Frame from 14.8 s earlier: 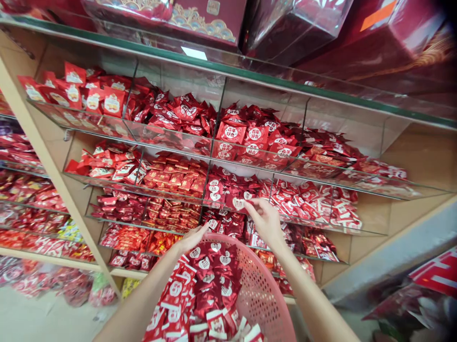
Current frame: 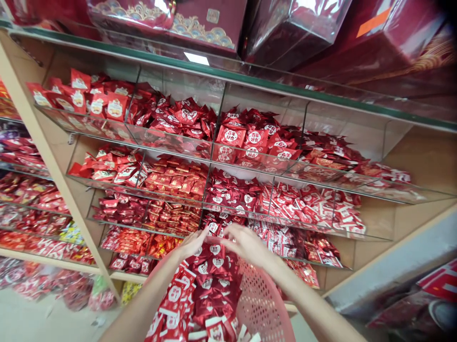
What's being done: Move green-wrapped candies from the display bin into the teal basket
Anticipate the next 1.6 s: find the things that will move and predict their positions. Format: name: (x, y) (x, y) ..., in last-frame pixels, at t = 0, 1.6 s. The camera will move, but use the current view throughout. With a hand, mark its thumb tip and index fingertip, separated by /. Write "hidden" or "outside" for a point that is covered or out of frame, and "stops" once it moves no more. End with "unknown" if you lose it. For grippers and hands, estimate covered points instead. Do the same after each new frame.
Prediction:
right hand: (224, 242)/(225, 240) (230, 252)/(236, 257)

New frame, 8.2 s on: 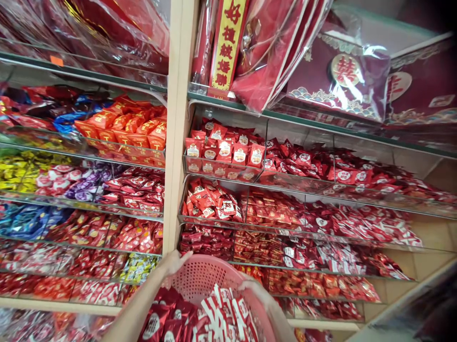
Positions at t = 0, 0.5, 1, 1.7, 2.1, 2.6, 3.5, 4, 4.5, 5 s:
pink plastic basket: (206, 309) (201, 298) (197, 296) (197, 302) (199, 304) (195, 322) (190, 325) (191, 331) stops
small red candy with white label: hidden hidden hidden hidden (228, 191) (229, 199) (193, 282) (193, 287) (189, 284) (188, 279)

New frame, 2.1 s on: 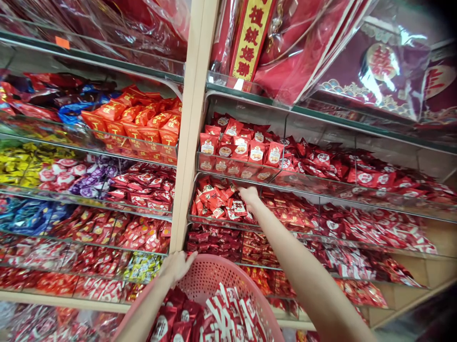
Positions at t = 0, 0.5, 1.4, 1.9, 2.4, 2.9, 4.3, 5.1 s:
pink plastic basket: (207, 308) (203, 326) (199, 329) (199, 336) (198, 338) (198, 336) (201, 320) (203, 335)
small red candy with white label: (238, 191) (241, 199) (200, 283) (200, 289) (196, 286) (195, 281) (196, 289) (196, 290)
right hand: (237, 187)/(235, 188) (249, 200)/(250, 201) (207, 281)/(200, 276) (209, 287)/(200, 283) (205, 282)/(195, 278) (202, 279)/(195, 275) (238, 192)/(235, 193) unknown

